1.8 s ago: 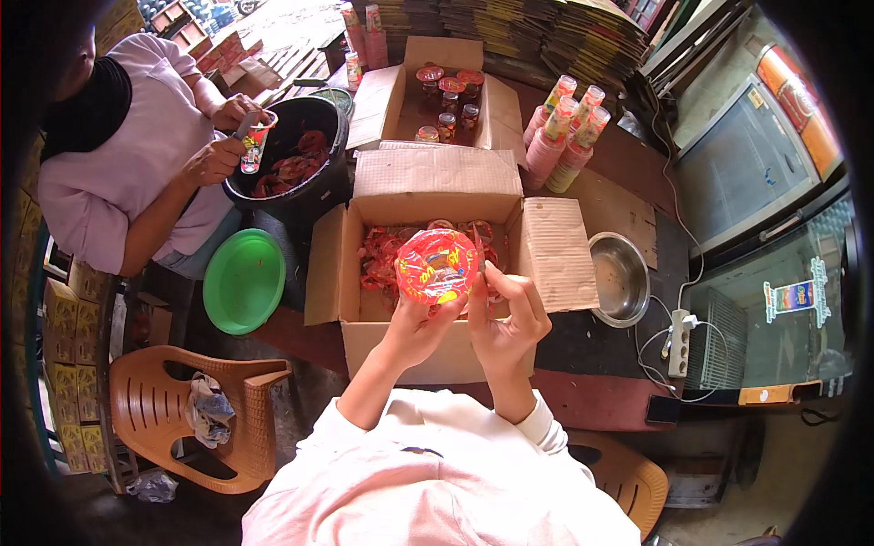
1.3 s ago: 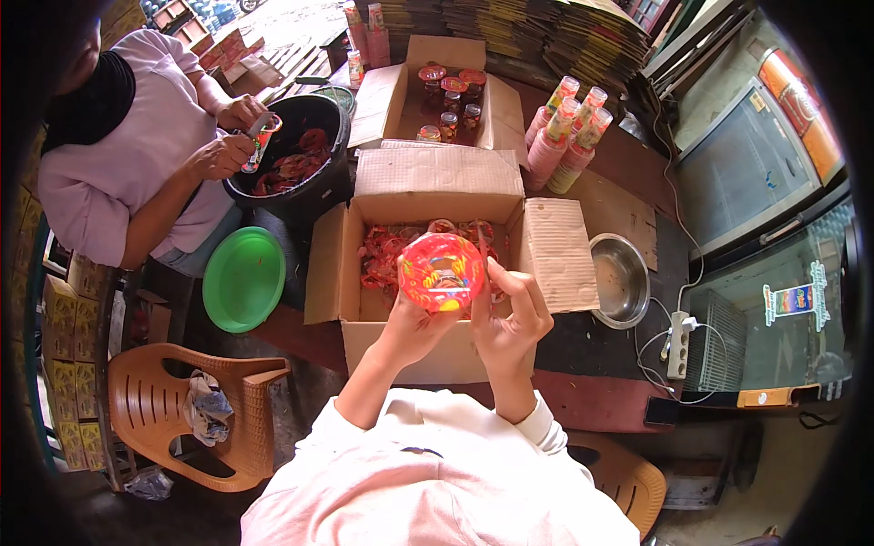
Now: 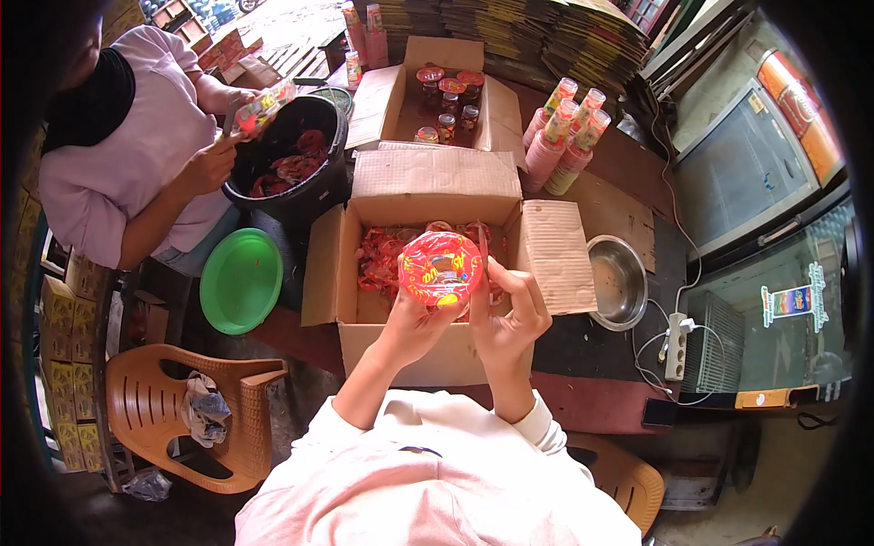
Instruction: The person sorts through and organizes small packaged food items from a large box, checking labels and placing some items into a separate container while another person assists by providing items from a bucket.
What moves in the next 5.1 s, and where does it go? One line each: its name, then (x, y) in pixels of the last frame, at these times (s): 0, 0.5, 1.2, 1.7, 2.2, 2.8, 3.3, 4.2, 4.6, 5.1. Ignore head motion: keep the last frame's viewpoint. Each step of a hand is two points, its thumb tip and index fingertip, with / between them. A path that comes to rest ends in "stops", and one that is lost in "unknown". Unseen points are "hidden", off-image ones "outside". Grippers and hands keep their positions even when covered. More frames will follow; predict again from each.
small metal knife blade: (483, 254) (486, 253) (479, 263) (483, 257) (491, 265) (470, 266) (480, 257) stops

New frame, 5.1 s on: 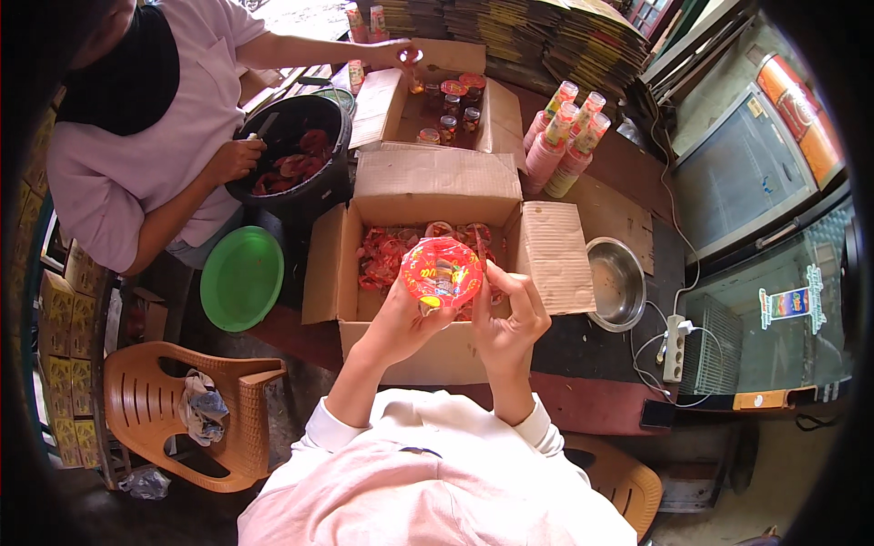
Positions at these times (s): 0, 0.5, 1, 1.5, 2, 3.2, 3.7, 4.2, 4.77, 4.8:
clear plastic cup with red printed lid: (441, 274) (442, 278) (443, 279) (443, 278) (427, 272) (422, 258) (419, 241) (428, 248) (425, 241) (426, 239)
small metal knife blade: (483, 258) (483, 259) (484, 259) (491, 251) (468, 255) (462, 230) (456, 227) (466, 229) stops
left hand: (456, 311)/(448, 264) (455, 314)/(454, 269) (456, 305)/(457, 274) (465, 303)/(463, 269) (444, 296)/(443, 262) (440, 289)/(444, 253) (444, 273)/(444, 236) (442, 280)/(449, 241) (447, 278)/(441, 230) (446, 276)/(440, 229)
right hand: (484, 279)/(489, 264) (481, 280)/(489, 266) (483, 281)/(491, 267) (490, 275)/(498, 257) (466, 280)/(474, 264) (462, 253)/(466, 235) (459, 252)/(462, 236) (470, 250)/(471, 234) stops

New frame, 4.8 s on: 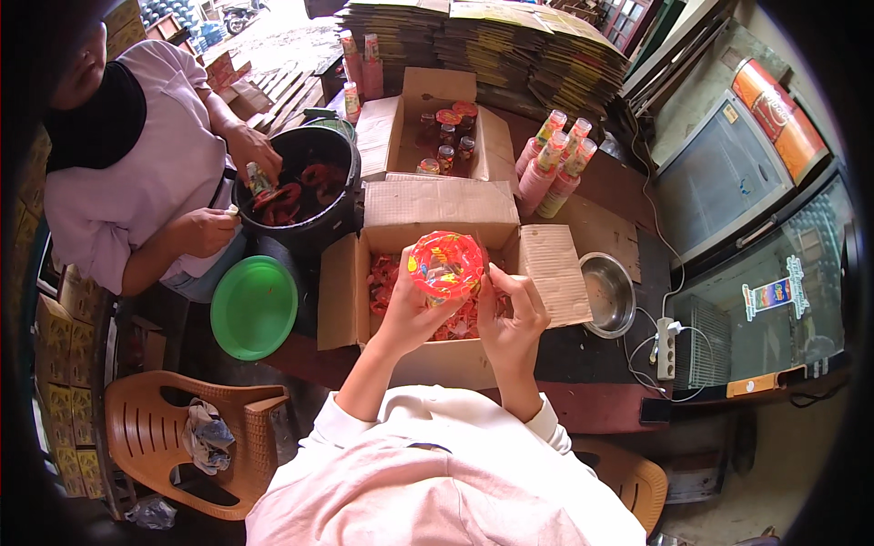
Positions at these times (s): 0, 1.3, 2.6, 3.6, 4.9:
clear plastic cup with red printed lid: (447, 269) (448, 282) (444, 278) (442, 275) (453, 287)
left hand: (467, 301)/(458, 259) (464, 308)/(457, 272) (460, 306)/(453, 267) (452, 304)/(452, 266) (468, 310)/(467, 278)

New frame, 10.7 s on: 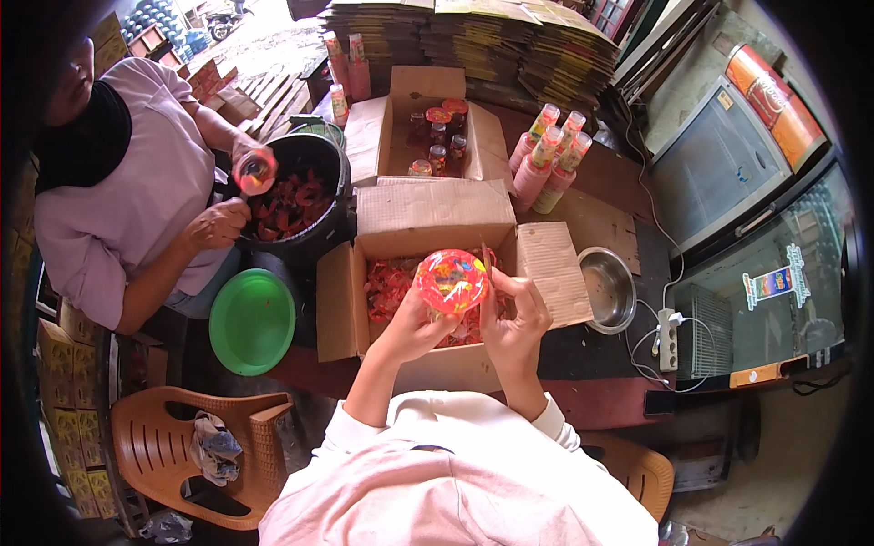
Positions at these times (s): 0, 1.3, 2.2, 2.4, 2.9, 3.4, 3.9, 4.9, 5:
clear plastic cup with red printed lid: (452, 284) (449, 290) (447, 294) (446, 293) (450, 291) (451, 287) (450, 293) (407, 284) (404, 283)
left hand: (457, 316)/(454, 267) (465, 323)/(466, 282) (463, 323)/(463, 283) (466, 325)/(463, 278) (470, 320)/(467, 281) (469, 313)/(463, 277) (466, 318)/(461, 278) (420, 294)/(412, 256) (417, 292)/(409, 254)
right hand: (488, 285)/(493, 270) (486, 291)/(492, 276) (482, 296)/(489, 281) (480, 295)/(488, 279) (490, 289)/(496, 281) (486, 297)/(493, 284) (487, 294)/(492, 280) (494, 286)/(524, 242) (498, 284)/(528, 242)

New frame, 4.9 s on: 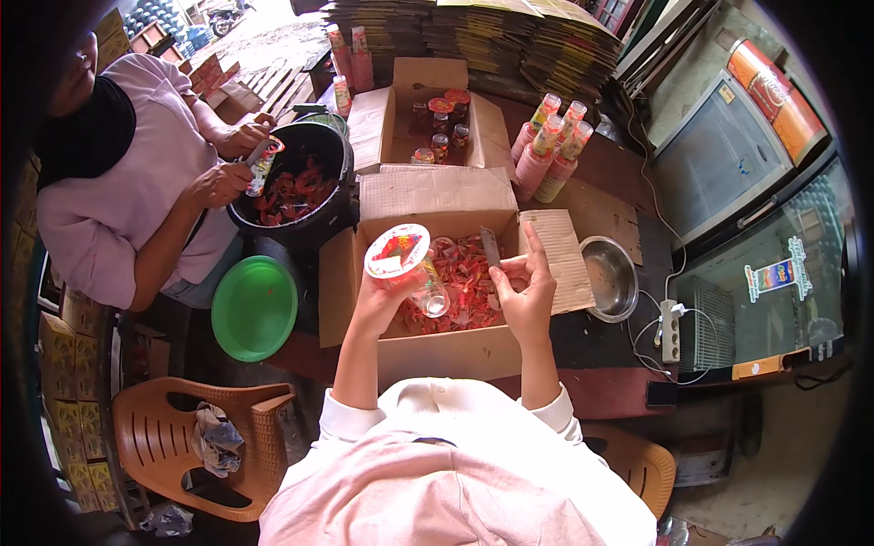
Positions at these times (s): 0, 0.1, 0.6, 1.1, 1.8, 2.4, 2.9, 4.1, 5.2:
clear plastic cup with red printed lid: (408, 266) (405, 266) (396, 259) (377, 254) (376, 242) (288, 200) (290, 170) (433, 259) (439, 263)
small metal knife blade: (492, 251) (496, 249) (579, 287) (597, 285) (597, 292) (606, 296) (610, 300) (469, 249) (473, 249)
left hand: (421, 277)/(414, 239) (418, 275)/(410, 237) (396, 265)/(386, 235) (377, 257)/(364, 230) (382, 242)/(362, 218) (302, 196)/(271, 186) (300, 165)/(276, 154) (438, 287)/(415, 235) (448, 291)/(426, 239)
right hand: (495, 269)/(525, 225) (499, 267)/(529, 226) (575, 289)/(593, 274) (600, 287)/(607, 280) (601, 287)/(609, 279) (602, 305)/(617, 285) (605, 306)/(624, 296) (494, 262)/(476, 239) (487, 251)/(482, 215)

